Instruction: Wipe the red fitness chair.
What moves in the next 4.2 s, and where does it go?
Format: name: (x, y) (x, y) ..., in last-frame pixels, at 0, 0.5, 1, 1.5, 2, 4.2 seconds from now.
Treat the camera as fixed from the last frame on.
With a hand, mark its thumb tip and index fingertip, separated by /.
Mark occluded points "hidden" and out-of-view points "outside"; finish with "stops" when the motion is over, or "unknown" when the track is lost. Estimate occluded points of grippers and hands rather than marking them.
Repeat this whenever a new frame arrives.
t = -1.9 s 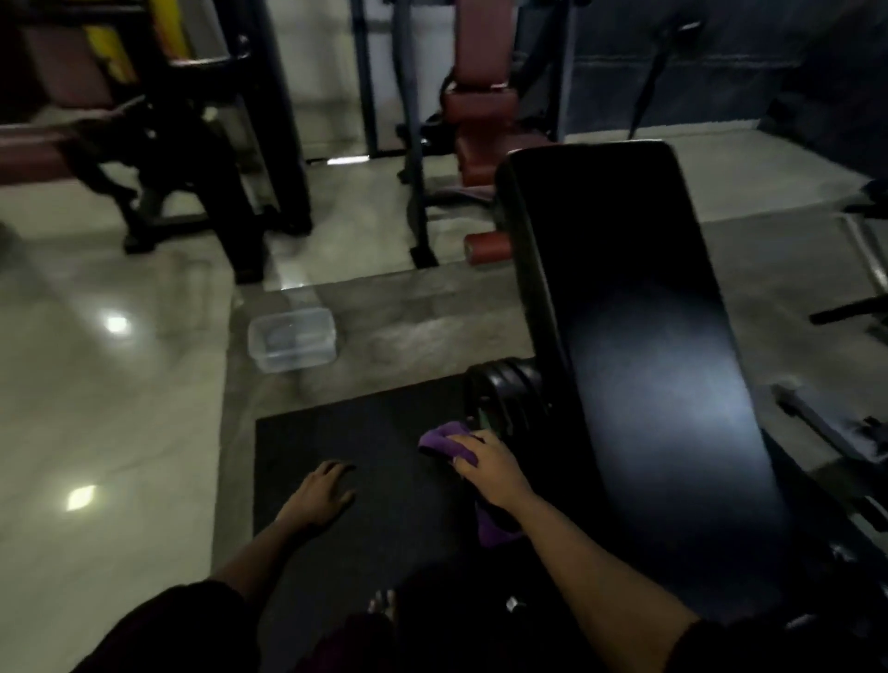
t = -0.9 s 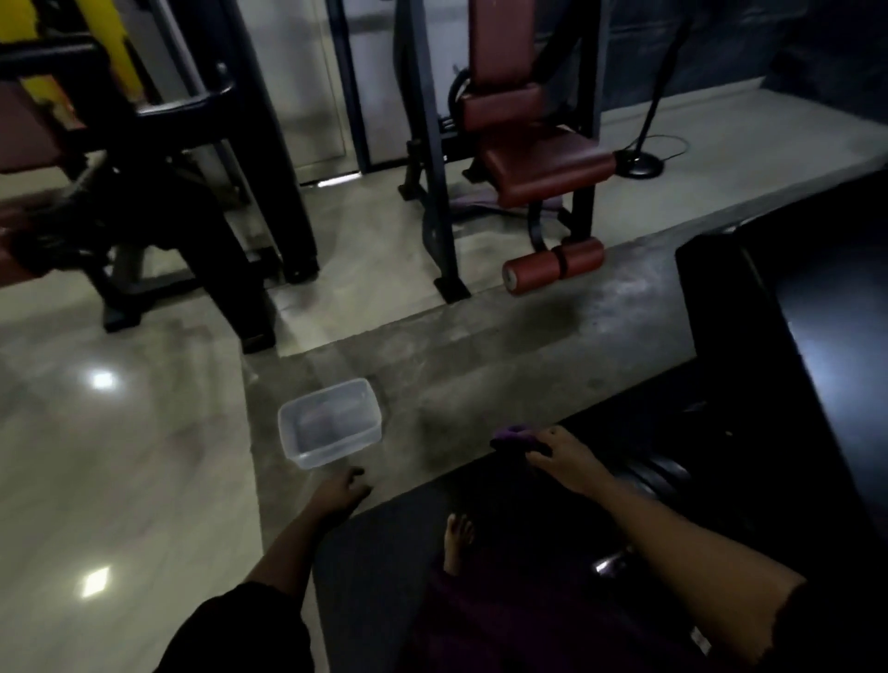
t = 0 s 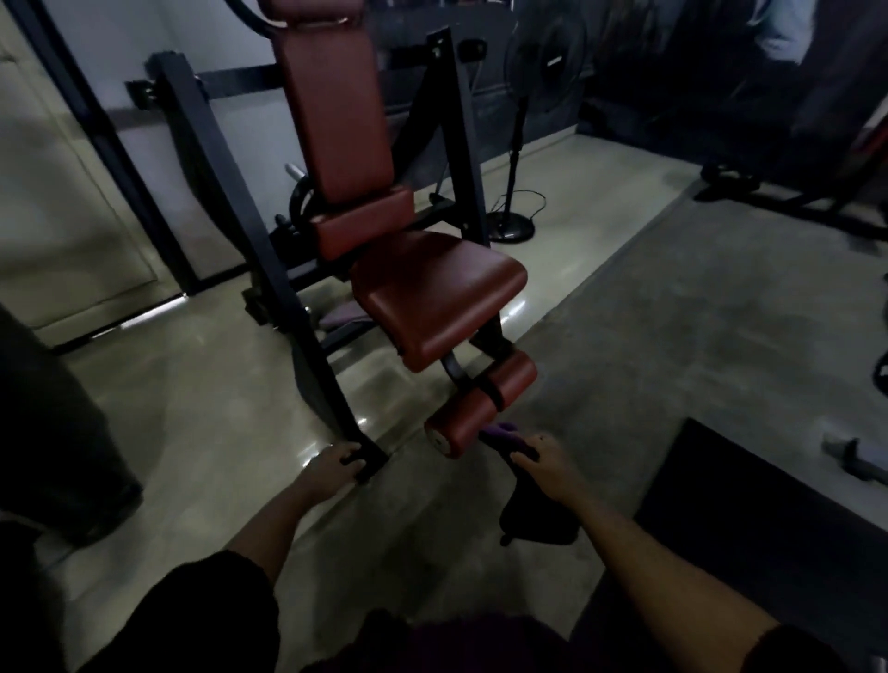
purple towel: (529, 486) (464, 281) (398, 122) outside outside (306, 14)
left hand: (361, 451)/(356, 438) (352, 260)/(356, 256) (296, 117)/(284, 111) outside outside outside
right hand: (512, 449)/(508, 433) (454, 265)/(459, 264) (393, 99)/(394, 91) outside outside (305, 26)/outside

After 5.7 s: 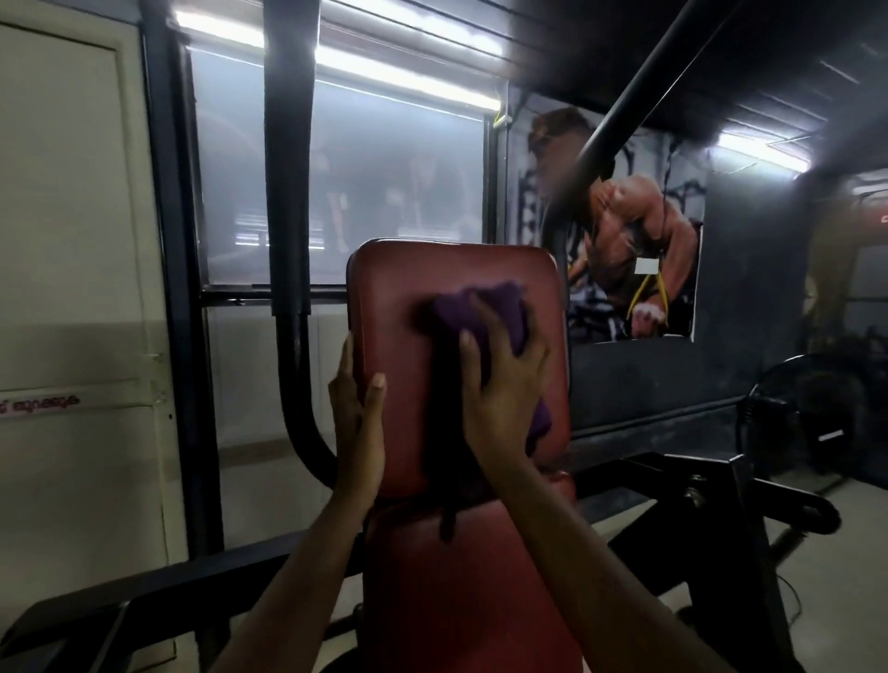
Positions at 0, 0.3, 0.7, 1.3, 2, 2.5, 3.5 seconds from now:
purple towel: (486, 347) (438, 315) (537, 344) (439, 463) (456, 374) (490, 556) (560, 540)
left hand: (382, 373)/(352, 332) (385, 373)/(348, 336) (390, 383)/(346, 338) (375, 382)/(348, 340) (374, 385)/(347, 343) (346, 544)/(327, 510) (408, 575)/(364, 528)
right hand: (474, 329)/(482, 294) (408, 302)/(418, 255) (528, 349)/(546, 316) (417, 480)/(421, 424) (423, 382)/(417, 340) (484, 573)/(466, 518) (555, 538)/(579, 511)

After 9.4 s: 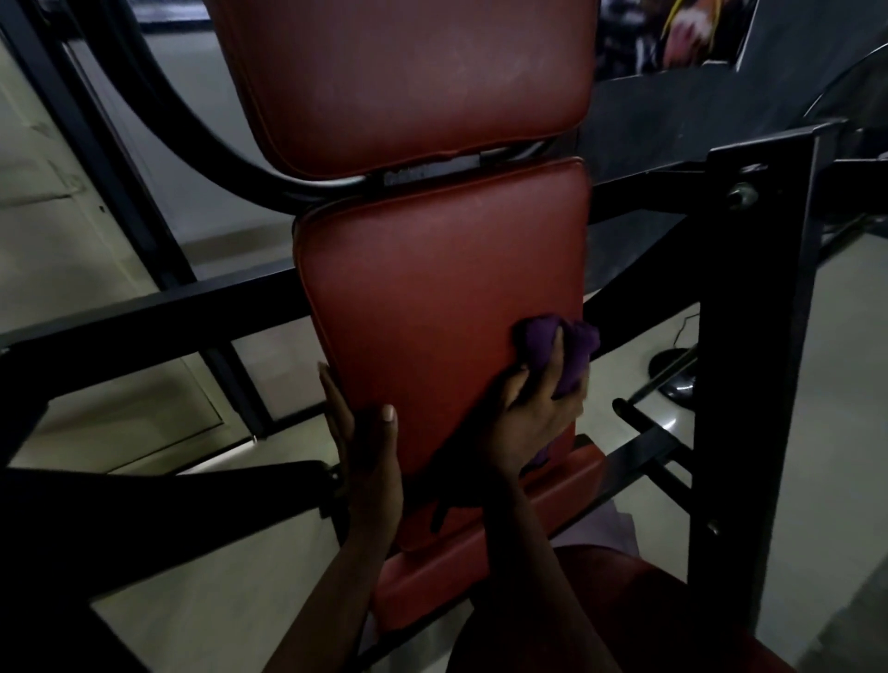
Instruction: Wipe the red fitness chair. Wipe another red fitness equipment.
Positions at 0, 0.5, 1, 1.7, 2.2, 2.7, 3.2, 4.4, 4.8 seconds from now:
purple towel: (551, 361) (553, 526) outside hidden hidden hidden hidden hidden hidden

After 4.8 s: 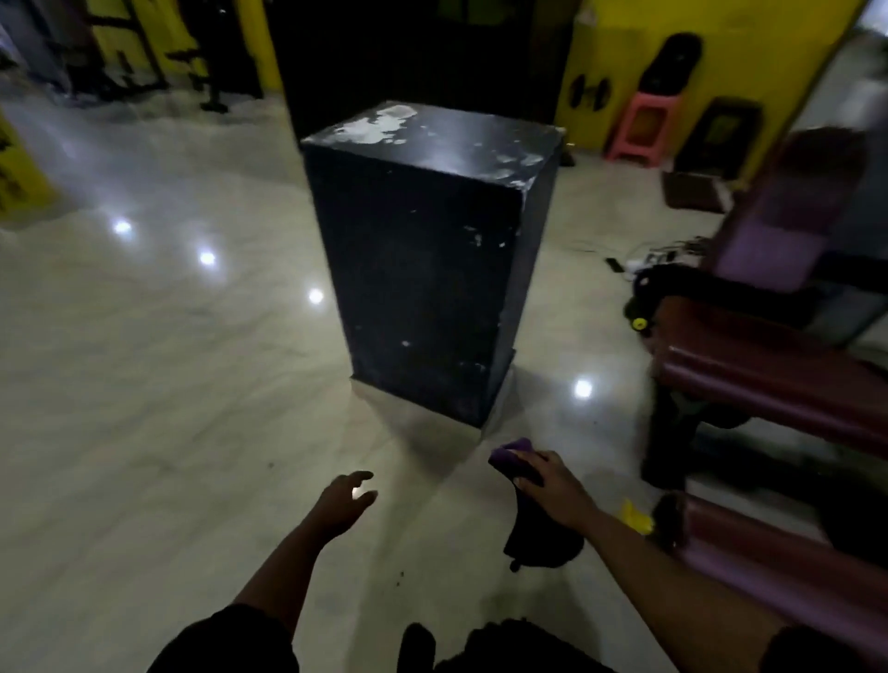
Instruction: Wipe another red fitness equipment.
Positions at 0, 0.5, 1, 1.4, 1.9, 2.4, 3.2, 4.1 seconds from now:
purple towel: (531, 509) (582, 395) (640, 338) (686, 310) (722, 272) (789, 178) (830, 138) (828, 212)
left hand: (375, 492)/(370, 473) (498, 341)/(501, 335) (598, 274)/(605, 273) (654, 251)/(657, 256) (696, 216)/(700, 217) (774, 143)/(778, 133) (804, 121)/(801, 134) (798, 142)/(804, 120)
right hand: (516, 478)/(516, 449) (579, 367)/(592, 352) (649, 313)/(668, 302) (687, 290)/(703, 280) (728, 254)/(743, 245) (789, 176)/(812, 168) (822, 127)/(836, 125) (849, 195)/(856, 208)

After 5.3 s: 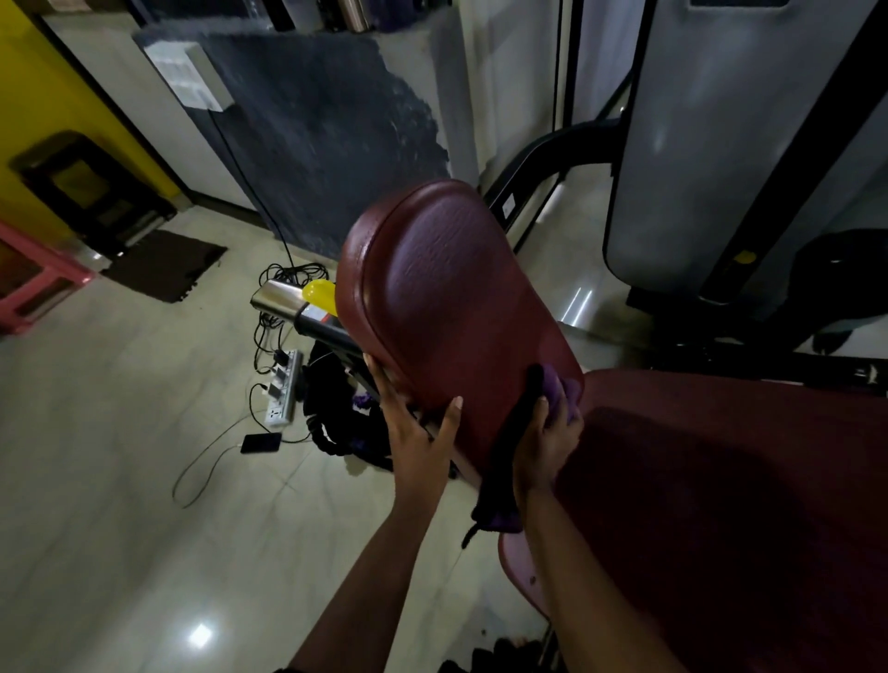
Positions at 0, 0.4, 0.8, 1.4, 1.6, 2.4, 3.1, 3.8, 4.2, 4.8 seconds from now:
purple towel: (534, 423) (518, 311) (564, 361) (556, 455) (525, 505) (538, 410) (472, 326) (576, 388) (565, 395) (425, 242)
left hand: (467, 395)/(374, 352) (469, 410)/(384, 369) (473, 411)/(384, 371) (471, 411)/(382, 368) (470, 412)/(383, 371) (475, 411)/(384, 371) (468, 404)/(381, 374) (465, 403)/(383, 373) (461, 398)/(374, 364) (350, 247)/(350, 214)
right hand: (540, 384)/(550, 367) (512, 292)/(532, 264) (568, 336)/(579, 327) (571, 420)/(582, 427) (553, 461)/(558, 472) (527, 410)/(548, 389) (456, 333)/(472, 284) (573, 378)/(589, 376) (564, 381)/(573, 356) (390, 226)/(402, 173)

